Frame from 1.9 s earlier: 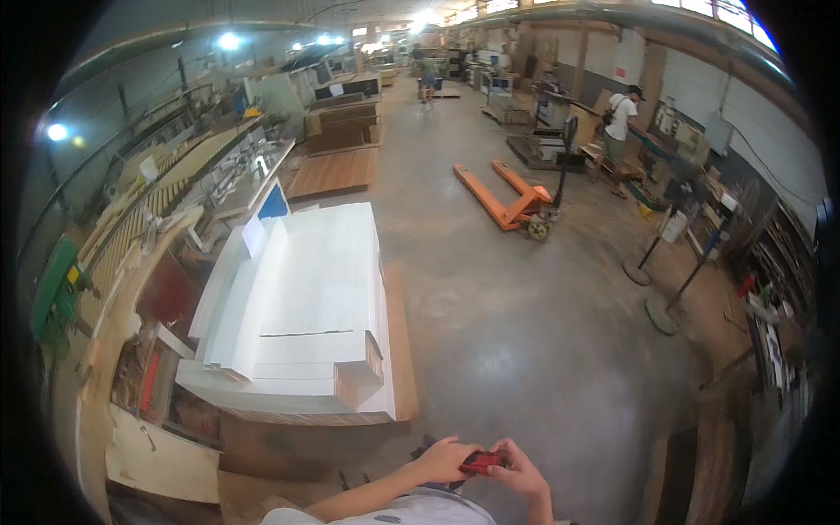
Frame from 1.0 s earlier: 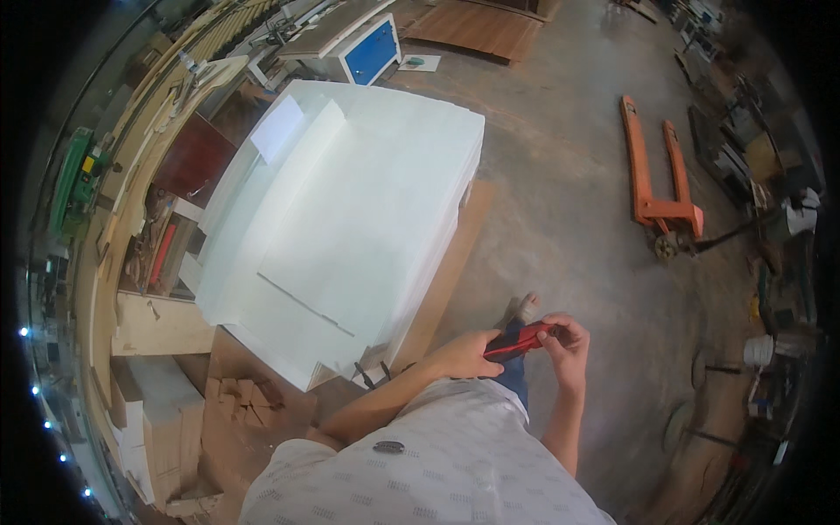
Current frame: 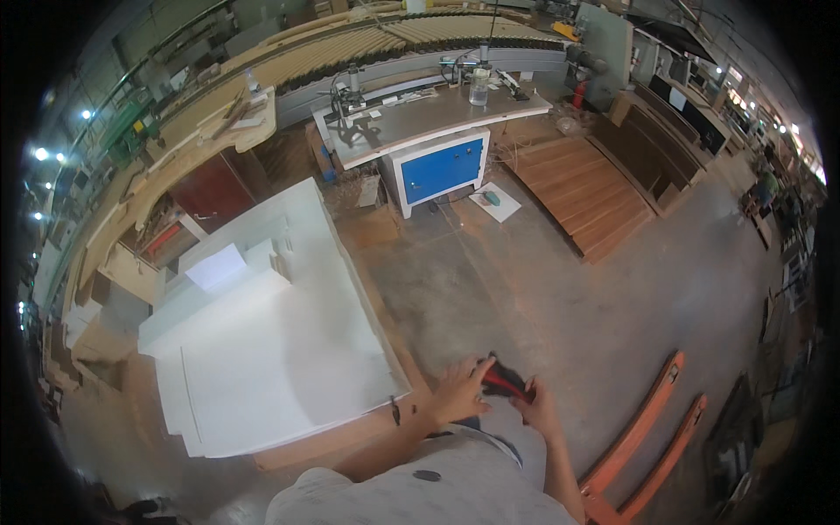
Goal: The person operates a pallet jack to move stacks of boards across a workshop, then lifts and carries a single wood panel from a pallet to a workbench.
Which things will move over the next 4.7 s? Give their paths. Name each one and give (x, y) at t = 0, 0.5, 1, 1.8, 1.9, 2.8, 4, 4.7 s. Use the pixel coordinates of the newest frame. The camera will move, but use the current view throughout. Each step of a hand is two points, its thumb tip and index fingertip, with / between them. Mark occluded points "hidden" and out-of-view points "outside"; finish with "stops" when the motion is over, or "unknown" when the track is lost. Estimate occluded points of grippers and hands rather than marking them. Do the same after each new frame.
red and black hand tool: (507, 382) (471, 137) (421, 107) stops
orange pallet jack: (627, 479) (627, 479) (627, 479) (627, 479) (627, 479) hidden outside outside
left hand: (497, 406)/(492, 360) (461, 305)/(439, 287) (512, 246)/(488, 249) (628, 347)/(621, 371) (647, 370)/(640, 394) unknown
right hand: (512, 403)/(528, 395) (478, 147)/(482, 143) (421, 153)/(419, 146) (511, 358)/(500, 370) (546, 383)/(539, 396) (504, 481)/(499, 482) unknown

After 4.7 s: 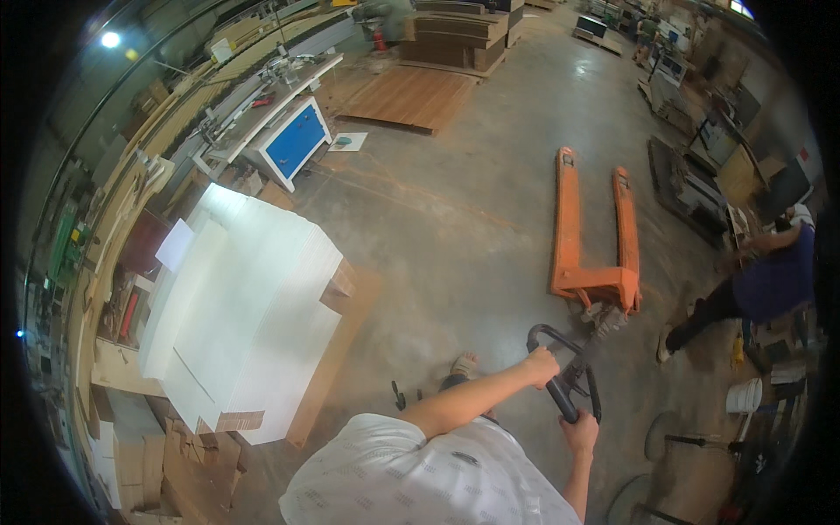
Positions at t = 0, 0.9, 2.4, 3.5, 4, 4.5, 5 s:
orange pallet jack: (596, 278) (468, 422) outside outside outside hidden hidden
left hand: (537, 382)/(541, 377) (470, 463)/(480, 443) outside unknown
right hand: (562, 420)/(574, 418) (491, 486)/(501, 490) outside outside outside outside outside

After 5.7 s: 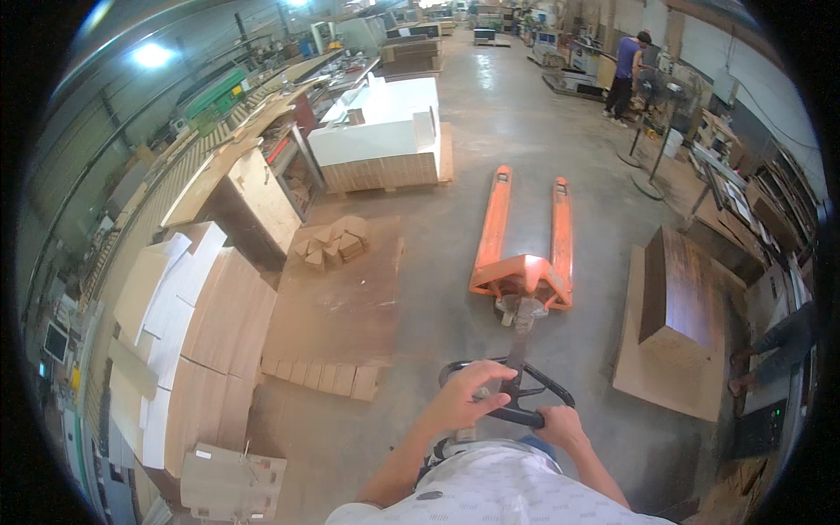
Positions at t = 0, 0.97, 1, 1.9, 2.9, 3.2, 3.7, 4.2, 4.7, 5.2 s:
orange pallet jack: (524, 272) (577, 391) (575, 394) (503, 429) (487, 417) (512, 410) (560, 391) (594, 367) (637, 328) (644, 301)
right hand: (535, 427)/(540, 421) (570, 470)/(599, 453) (571, 470)/(601, 452) (583, 437)/(617, 425) (562, 438)/(593, 434) (577, 429)/(608, 426) (608, 393)/(636, 389) (648, 350)/(673, 341) (683, 297)/(699, 292) (679, 247)/(695, 242)

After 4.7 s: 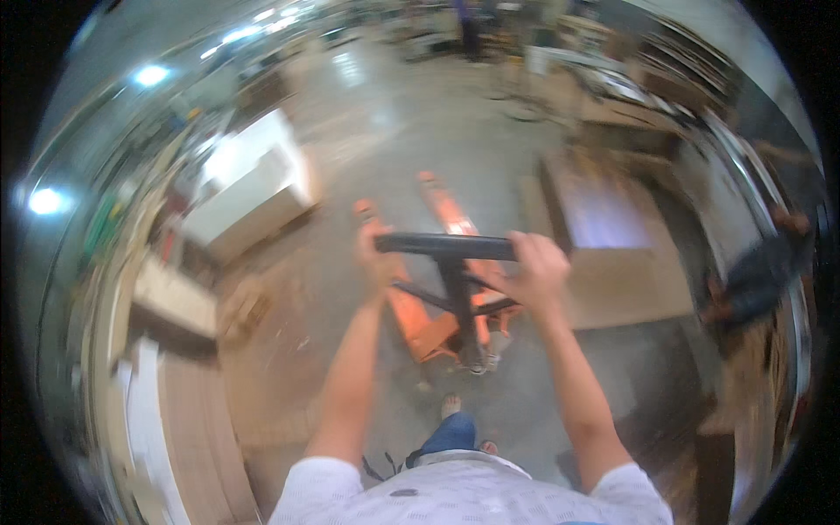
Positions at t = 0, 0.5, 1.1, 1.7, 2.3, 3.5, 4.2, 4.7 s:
orange pallet jack: (450, 315) (472, 267) (432, 189) (455, 130) (438, 98) (399, 65) (355, 53) (339, 58)
left hand: (391, 237)/(380, 239) (393, 182)/(384, 184) (427, 123)/(422, 118) (417, 93)/(412, 91) (440, 63)/(434, 59) (385, 43)/(382, 41) (359, 48)/(355, 47) (338, 57)/(336, 56)
right hand: (490, 256)/(512, 240) (481, 188)/(502, 170) (496, 110)/(505, 99) (475, 78)/(482, 67) (484, 49)/(486, 44) (414, 29)/(413, 27) (353, 44)/(351, 42) (314, 61)/(313, 59)

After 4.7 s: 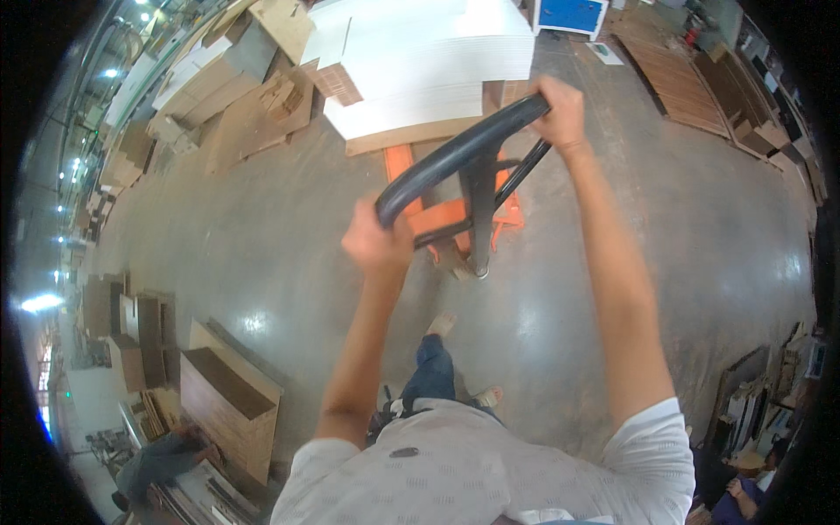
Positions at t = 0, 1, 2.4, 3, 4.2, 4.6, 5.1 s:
orange pallet jack: (462, 217) (396, 202) (434, 149) (424, 195) (397, 198) (444, 208) (437, 175)
left hand: (389, 209)/(382, 200) (330, 138)/(324, 129) (378, 232)/(373, 220) (393, 380)/(396, 363) (452, 338)/(448, 328) (446, 311)/(441, 308) (427, 381)/(428, 368)
right hand: (523, 101)/(535, 95) (488, 99)/(491, 86) (519, 182)/(527, 179) (467, 384)/(470, 375) (514, 311)/(522, 310) (523, 306)/(524, 293) (489, 372)/(490, 367)

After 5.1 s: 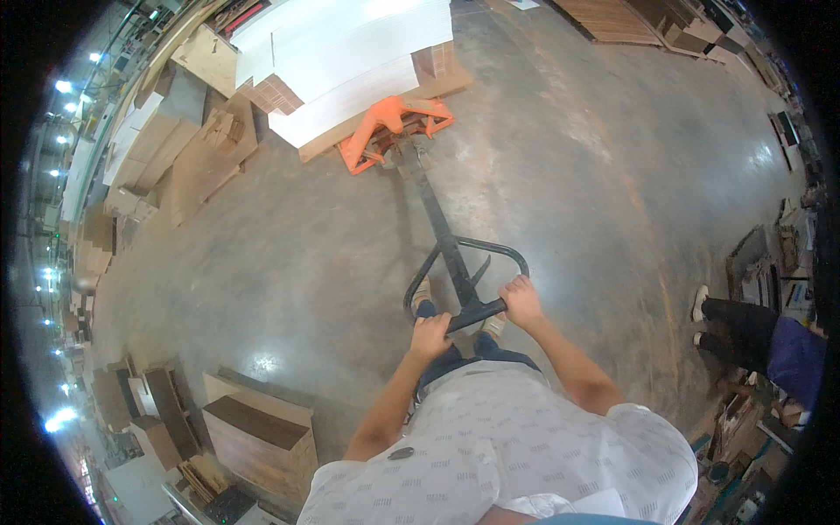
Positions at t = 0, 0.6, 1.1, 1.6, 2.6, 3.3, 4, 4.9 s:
orange pallet jack: (396, 134) (405, 133) (379, 125) (364, 131) (434, 124) (424, 123) (405, 109) (391, 118)
left hand: (450, 333)/(446, 320) (444, 324)/(433, 310) (422, 278)/(410, 269) (442, 321)/(435, 313) (402, 293)/(402, 279) (396, 294)/(388, 281) (410, 291)/(402, 281) (438, 329)/(429, 316)
right hand: (507, 305)/(506, 298) (493, 294)/(494, 288) (465, 259)/(464, 244) (489, 301)/(482, 293) (453, 281)/(455, 267) (450, 280)/(450, 267) (458, 276)/(459, 260) (482, 313)/(479, 303)

